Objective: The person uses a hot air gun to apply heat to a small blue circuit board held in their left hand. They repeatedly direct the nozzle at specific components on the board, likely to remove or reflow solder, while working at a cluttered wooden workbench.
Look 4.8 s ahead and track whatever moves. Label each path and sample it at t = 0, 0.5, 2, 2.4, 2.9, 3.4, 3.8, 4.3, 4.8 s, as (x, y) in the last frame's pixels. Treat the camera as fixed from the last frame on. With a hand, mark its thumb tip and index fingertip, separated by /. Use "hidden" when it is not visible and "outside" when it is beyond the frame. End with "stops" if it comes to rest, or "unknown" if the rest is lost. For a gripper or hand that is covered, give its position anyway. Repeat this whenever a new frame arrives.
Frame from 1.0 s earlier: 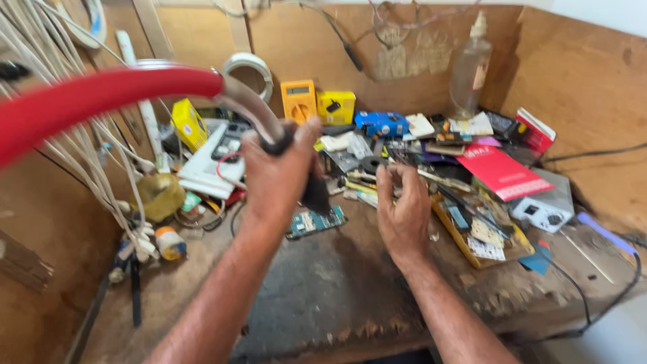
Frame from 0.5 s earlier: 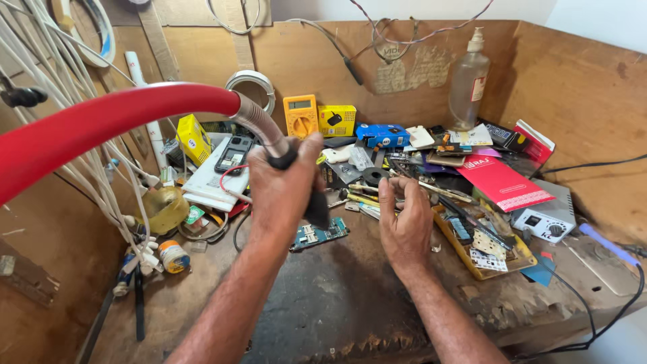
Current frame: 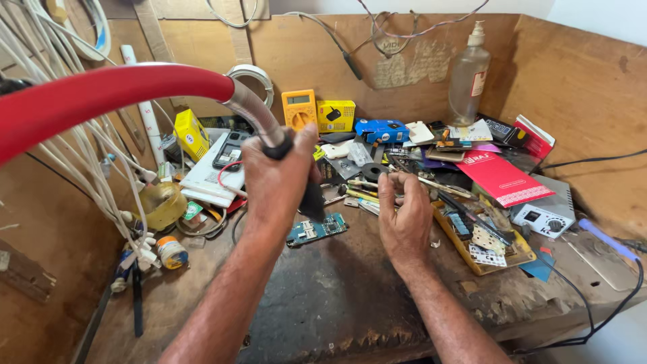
left hand: (318, 126)/(320, 157) (315, 126)/(315, 155) (307, 127)/(298, 142) (307, 125)/(308, 157) (313, 127)/(314, 160) (303, 125)/(304, 158) (308, 131)/(309, 160) (312, 125)/(313, 155) (315, 127)/(315, 159)

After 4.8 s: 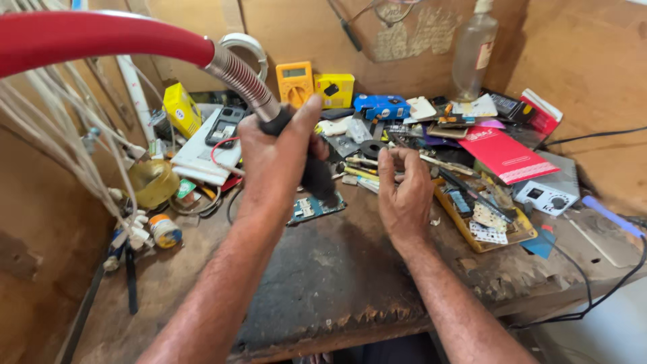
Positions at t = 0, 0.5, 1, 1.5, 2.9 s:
hot air gun with red hose: (275, 121) (261, 124) (254, 122) (267, 123) (272, 143)
left hand: (310, 96)/(310, 131) (296, 96)/(295, 131) (294, 92)/(295, 132) (307, 99)/(307, 134) (304, 109)/(303, 135)

